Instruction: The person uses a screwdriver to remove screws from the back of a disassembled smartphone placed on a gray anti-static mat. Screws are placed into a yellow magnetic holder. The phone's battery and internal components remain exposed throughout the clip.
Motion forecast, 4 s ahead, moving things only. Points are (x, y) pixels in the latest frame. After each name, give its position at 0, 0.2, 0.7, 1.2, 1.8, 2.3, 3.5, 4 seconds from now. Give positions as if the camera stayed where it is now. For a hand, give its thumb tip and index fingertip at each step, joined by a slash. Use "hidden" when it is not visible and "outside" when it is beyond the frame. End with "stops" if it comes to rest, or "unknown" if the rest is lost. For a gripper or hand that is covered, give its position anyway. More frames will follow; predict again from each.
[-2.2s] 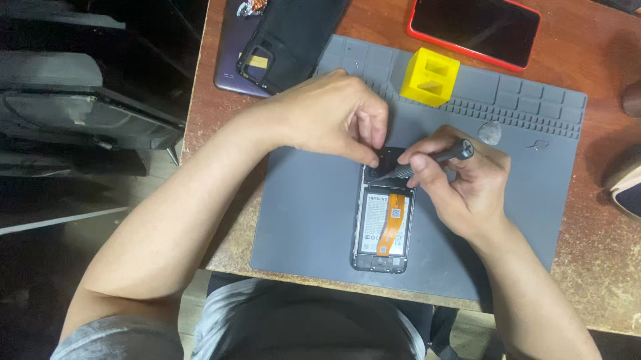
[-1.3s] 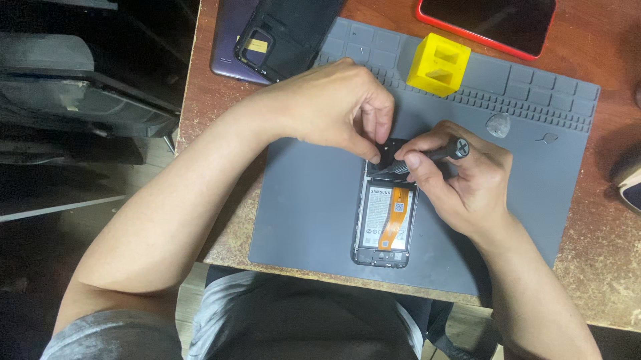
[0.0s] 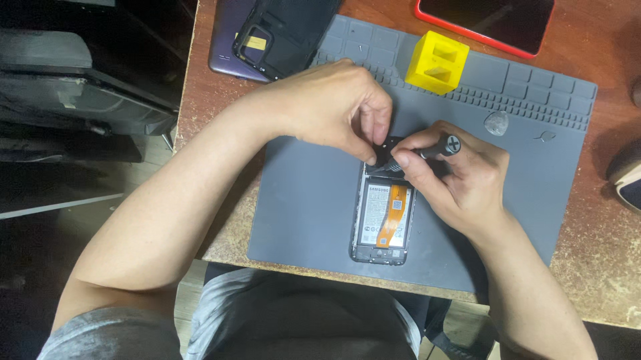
left hand: (369, 160)/(374, 147) (370, 162)/(375, 147) (368, 164)/(374, 149) (360, 170)/(367, 156) (359, 165)/(366, 158) (358, 165)/(367, 157) (405, 87)/(389, 71) (404, 88)/(389, 72)

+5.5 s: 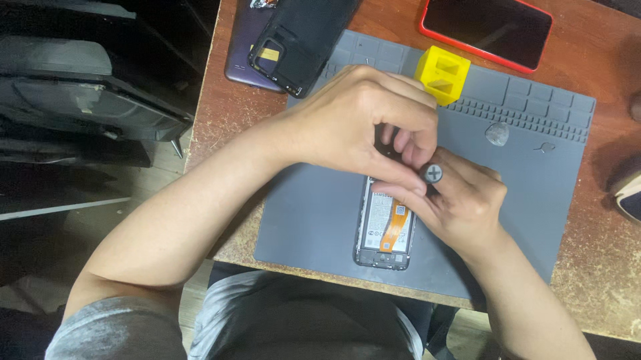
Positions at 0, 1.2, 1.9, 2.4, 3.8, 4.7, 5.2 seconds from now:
dark gray precision screwdriver: (419, 172) (409, 174) (406, 179) (408, 180) (408, 171) (403, 169) (412, 170)
left hand: (431, 191)/(413, 166) (408, 193)/(425, 181) (407, 202)/(418, 168) (411, 202)/(429, 176) (395, 174)/(444, 175) (409, 182)/(441, 174) (412, 180)/(440, 168)
right hand: (379, 187)/(419, 176) (389, 189)/(414, 183) (379, 191)/(412, 181) (380, 196)/(404, 183) (393, 183)/(406, 171) (388, 190)/(426, 190) (384, 184)/(407, 169)

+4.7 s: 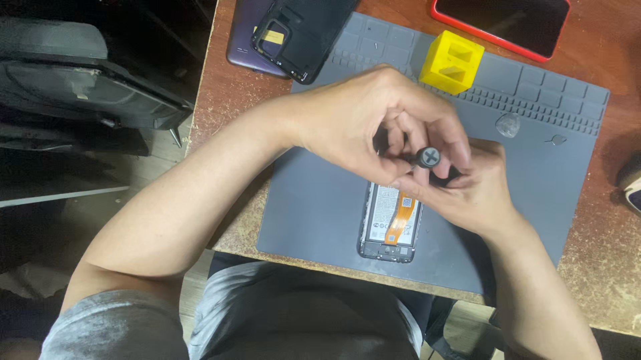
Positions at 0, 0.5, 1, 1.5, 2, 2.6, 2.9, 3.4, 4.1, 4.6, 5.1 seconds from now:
dark gray precision screwdriver: (413, 160) (423, 161) (435, 151) (483, 105) (479, 103) (486, 100) (490, 95) (453, 91) (428, 88) (439, 87) (435, 135)
left hand: (421, 173)/(456, 165) (424, 171)/(456, 159) (433, 164)/(462, 134) (420, 87)/(431, 75) (412, 119)/(429, 104) (411, 109)/(423, 97) (407, 71)/(424, 53) (403, 22)/outside (402, 25)/(412, 1) (396, 19)/outside (393, 129)/(402, 122)
right hand: (395, 182)/(434, 182) (391, 176)/(416, 160) (398, 170)/(437, 172) (453, 106)/(469, 102) (451, 104)/(453, 131) (457, 100)/(470, 95) (474, 96)/(475, 87) (440, 96)/(446, 77) (419, 95)/(425, 73) (436, 94)/(439, 77) (438, 125)/(435, 120)

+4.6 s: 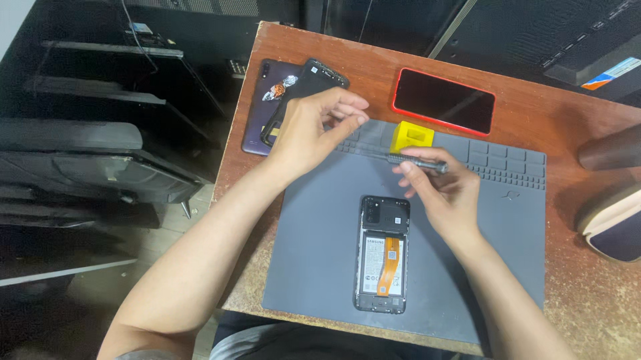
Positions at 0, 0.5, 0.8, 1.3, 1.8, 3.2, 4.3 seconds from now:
dark gray precision screwdriver: (402, 160) (407, 196) (404, 201) (401, 202) (400, 201) (399, 209) (391, 218)
left hand: (362, 119)/(367, 106) (370, 193)/(376, 188) (357, 223)/(361, 214) (357, 224)/(360, 215) (357, 226)/(360, 217) (359, 223)/(358, 216) (383, 246)/(383, 214)
right hand: (400, 165)/(401, 153) (407, 188)/(405, 184) (402, 193)/(400, 191) (399, 197)/(397, 193) (398, 195)/(396, 192) (397, 203)/(395, 199) (373, 227)/(384, 210)

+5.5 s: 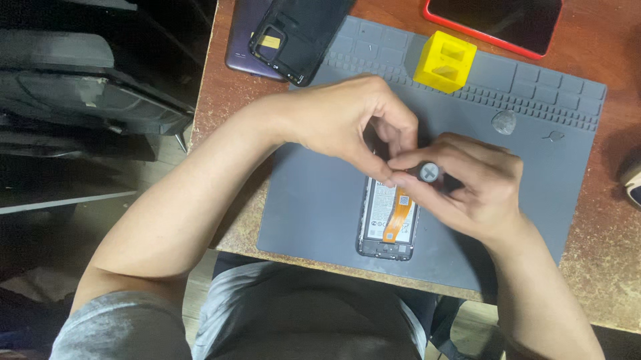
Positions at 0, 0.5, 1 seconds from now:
dark gray precision screwdriver: (410, 172) (415, 163) (424, 159)
left hand: (396, 192)/(394, 168) (393, 194)/(401, 157) (384, 178)/(399, 159)
right hand: (391, 182)/(400, 154) (391, 176)/(406, 159) (398, 165)/(427, 149)

